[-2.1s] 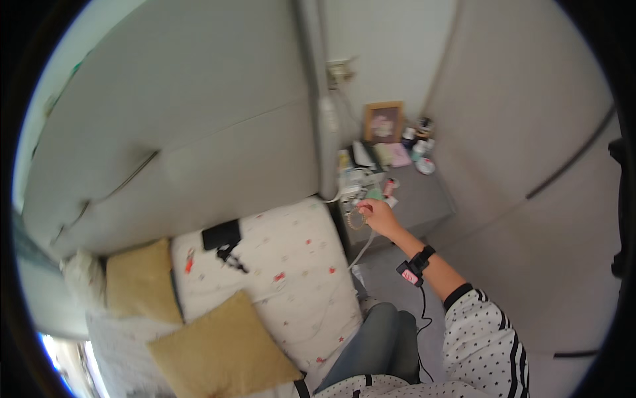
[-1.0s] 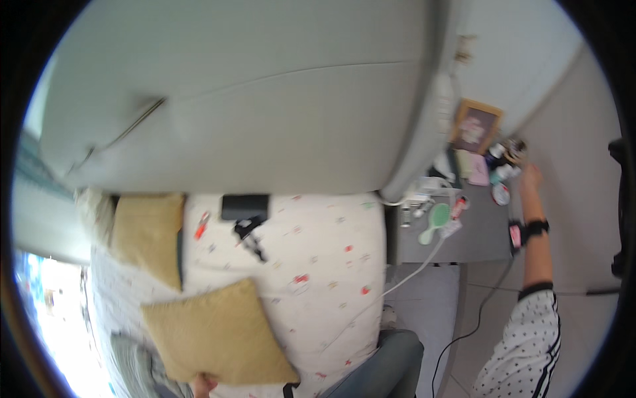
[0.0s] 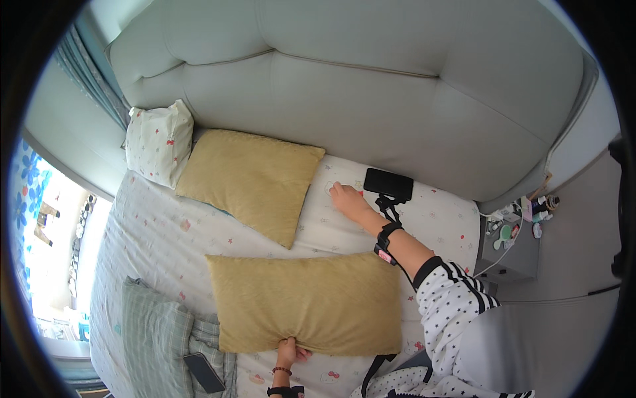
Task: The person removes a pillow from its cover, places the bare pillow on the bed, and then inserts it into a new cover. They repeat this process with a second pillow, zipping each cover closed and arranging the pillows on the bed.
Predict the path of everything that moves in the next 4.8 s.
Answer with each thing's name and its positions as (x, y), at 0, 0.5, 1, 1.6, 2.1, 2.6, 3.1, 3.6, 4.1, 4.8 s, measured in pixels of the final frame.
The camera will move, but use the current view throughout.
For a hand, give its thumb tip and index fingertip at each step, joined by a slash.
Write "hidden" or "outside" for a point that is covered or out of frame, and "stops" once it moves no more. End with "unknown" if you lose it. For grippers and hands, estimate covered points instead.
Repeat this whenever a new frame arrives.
yellow pillow: (306, 303) (307, 297) (309, 295) (310, 287) (296, 270) stops
small red tool: (358, 193) hidden hidden (501, 238) (548, 345) (553, 358) (564, 354) (557, 372) (563, 346) hidden
black smartphone: (389, 184) (386, 181) (387, 193) (476, 229) (540, 312) (552, 326) (556, 328) (550, 348) (550, 333) (528, 273)
black strappy fabric piece: (389, 209) (389, 209) (388, 216) (467, 259) (535, 328) (547, 356) (564, 371) (559, 322) (543, 317) (496, 280)
left hand: (292, 337)/(303, 349) (290, 334)/(302, 347) (291, 330)/(302, 342) (288, 322)/(300, 337) (462, 347)/(473, 311) (519, 342)/(501, 356) (537, 364)/(553, 360) (514, 289)/(519, 281) (512, 324)/(502, 327) (482, 283)/(497, 283)
right hand: (340, 198)/(338, 194) (393, 192)/(397, 175) (388, 207)/(402, 195) (474, 238)/(475, 235) (535, 324)/(530, 320) (544, 339)/(539, 334) (543, 345)/(538, 342) (539, 358)/(532, 353) (545, 329)/(533, 331) (493, 285)/(497, 281)

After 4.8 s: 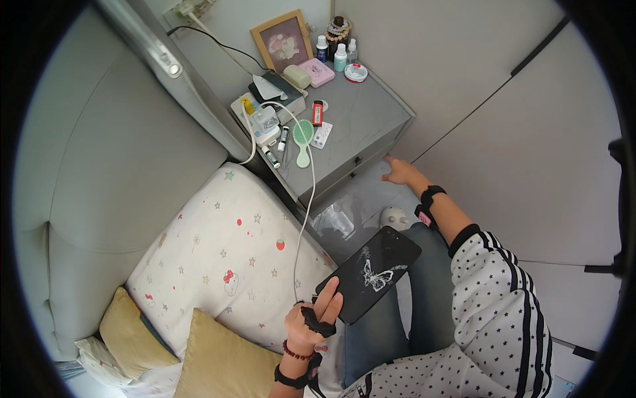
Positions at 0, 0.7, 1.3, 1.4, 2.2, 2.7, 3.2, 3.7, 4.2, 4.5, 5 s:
small red tool: hidden hidden hidden hidden hidden hidden (426, 195) (443, 173) (430, 177) (422, 179) (409, 183)
black smartphone: (369, 275) (332, 216) (342, 220) (345, 216) (370, 156) (382, 156) (400, 166) (408, 146) (399, 144) (399, 145) hidden
black strappy fabric piece: (317, 321) (306, 262) (312, 249) (314, 244) (343, 176) (366, 182) (393, 190) (329, 248) (312, 284) (310, 286) (317, 285)
gray nightstand drawer: (357, 159) (360, 156) (365, 172) (366, 173) (367, 178) (367, 178) (369, 179) (369, 179) (369, 179) (373, 176) (368, 162)
left hand: (318, 300)/(337, 292) (319, 249)/(317, 263) (327, 240)/(326, 248) (331, 234)/(330, 241) (359, 170)/(356, 179) (386, 169)/(385, 176) (407, 176)/(408, 182) (334, 237)/(343, 257) (306, 276)/(319, 292) (304, 281)/(317, 294) (319, 289)/(323, 282)
right hand: (380, 177)/(384, 162) (355, 165)/(364, 162) (388, 198)/(391, 194) (391, 203)/(394, 199) (395, 208)/(398, 206) (397, 208)/(398, 206) (414, 175)/(413, 181) (418, 156)/(415, 154) (414, 156)/(412, 149) (415, 198)/(408, 198) (391, 174)/(379, 161)

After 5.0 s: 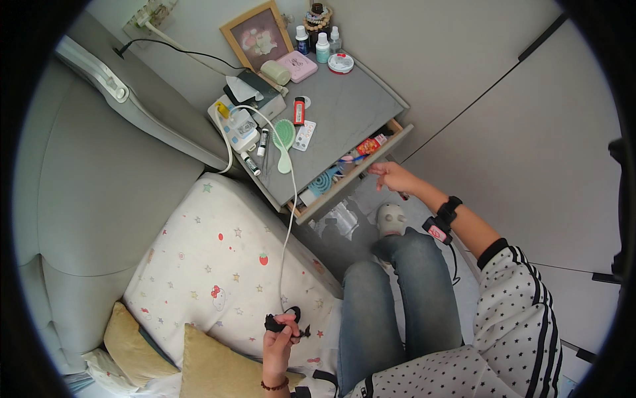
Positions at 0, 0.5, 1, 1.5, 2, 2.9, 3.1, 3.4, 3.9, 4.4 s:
small red tool: (401, 194) (389, 185) (464, 304) (535, 335) (585, 267) hidden hidden hidden hidden hidden
black strappy fabric piece: (285, 322) (294, 314) (396, 310) (471, 352) (535, 271) hidden hidden hidden hidden hidden
gray nightstand drawer: (352, 171) (350, 157) (378, 170) (378, 170) (378, 170) (378, 170) (378, 170) (378, 170) (378, 170) hidden
left hand: (287, 326)/(293, 319) (302, 319)/(295, 298) (395, 312)/(401, 290) (388, 325)/(369, 307) (528, 291)/(512, 313) unknown
right hand: (380, 184)/(366, 169) (366, 169)/(362, 146) (432, 324)/(420, 308) (519, 344)/(513, 336) (582, 263)/(578, 259) unknown

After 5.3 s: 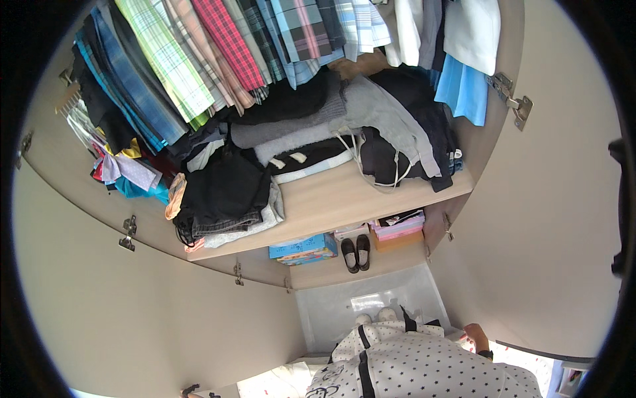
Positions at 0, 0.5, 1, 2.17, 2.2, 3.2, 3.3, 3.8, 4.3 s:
small red tool: hidden hidden hidden hidden hidden (453, 283) (443, 279) (396, 285) (405, 303)
black strappy fabric piece: (197, 391) (285, 333) (257, 212) hidden hidden hidden hidden hidden hidden
left hand: (184, 390)/(184, 387) (276, 335)/(273, 339) (264, 219)/(259, 210) (243, 125)/(238, 124) (243, 124)/(239, 124) (272, 234)/(277, 222) (305, 265)/(310, 248) (394, 291)/(394, 288) (396, 307)/(397, 302)
right hand: (465, 328)/(463, 332) (466, 307)/(463, 309) (438, 259)/(436, 261) (426, 263)/(425, 263) (427, 264)/(425, 264) (451, 273)/(450, 272) (446, 263)/(444, 267) (405, 268)/(397, 265) (408, 301)/(408, 298)

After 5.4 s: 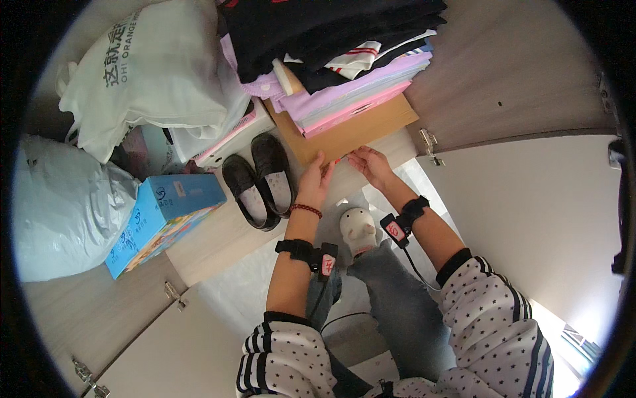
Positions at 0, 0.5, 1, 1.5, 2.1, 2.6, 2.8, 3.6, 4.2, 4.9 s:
wardrobe door with black handle: (532, 219) (532, 219) (532, 219) (532, 219) (532, 219) (568, 281) (571, 338) hidden hidden outside
left hand: (319, 151)/(320, 152) (320, 147)/(319, 147) (315, 159)/(318, 160) (260, 276)/(266, 262) outside outside outside outside (245, 390)/(241, 383) outside
right hand: (358, 148)/(354, 146) (361, 141)/(357, 137) (391, 181)/(382, 176) (489, 266)/(486, 260) (544, 247)/(542, 240) (574, 304)/(572, 293) (556, 336)/(551, 332) (483, 384)/(492, 370) (458, 392)/(470, 382) (466, 362)/(483, 349)

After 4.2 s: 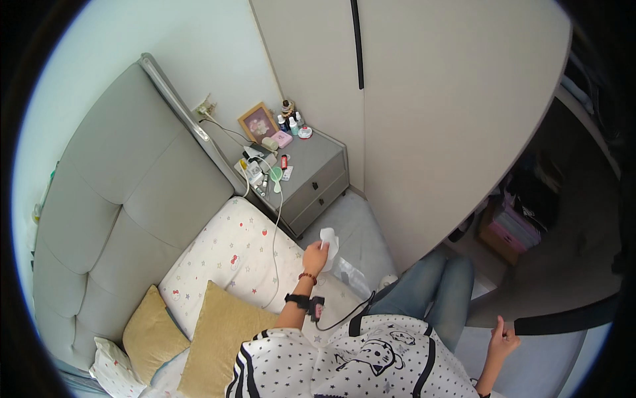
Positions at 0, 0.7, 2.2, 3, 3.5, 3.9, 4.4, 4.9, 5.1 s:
yellow pillow: (219, 335) (219, 335) (219, 335) (219, 335) (219, 335) (224, 354) (208, 363) (186, 362) (185, 324)
wardrobe door with black handle: (561, 279) (554, 290) (511, 233) (486, 118) hidden hidden hidden hidden hidden
plain beige wardrobe door: (452, 119) (465, 100) (425, 146) stops
left hand: (331, 245)/(325, 243) (462, 238)/(460, 208) (256, 361)/(259, 358) (325, 378)/(324, 390) outside (197, 382)/(196, 395) (179, 389)/(182, 391) outside outside
right hand: (499, 318)/(496, 333) (490, 334)/(497, 340) (485, 206)/(485, 200) (391, 189)/(387, 191) (342, 203)/(339, 204) (349, 232)/(343, 228) (333, 232)/(327, 221) (231, 252)/(228, 249) (254, 235)/(241, 225)

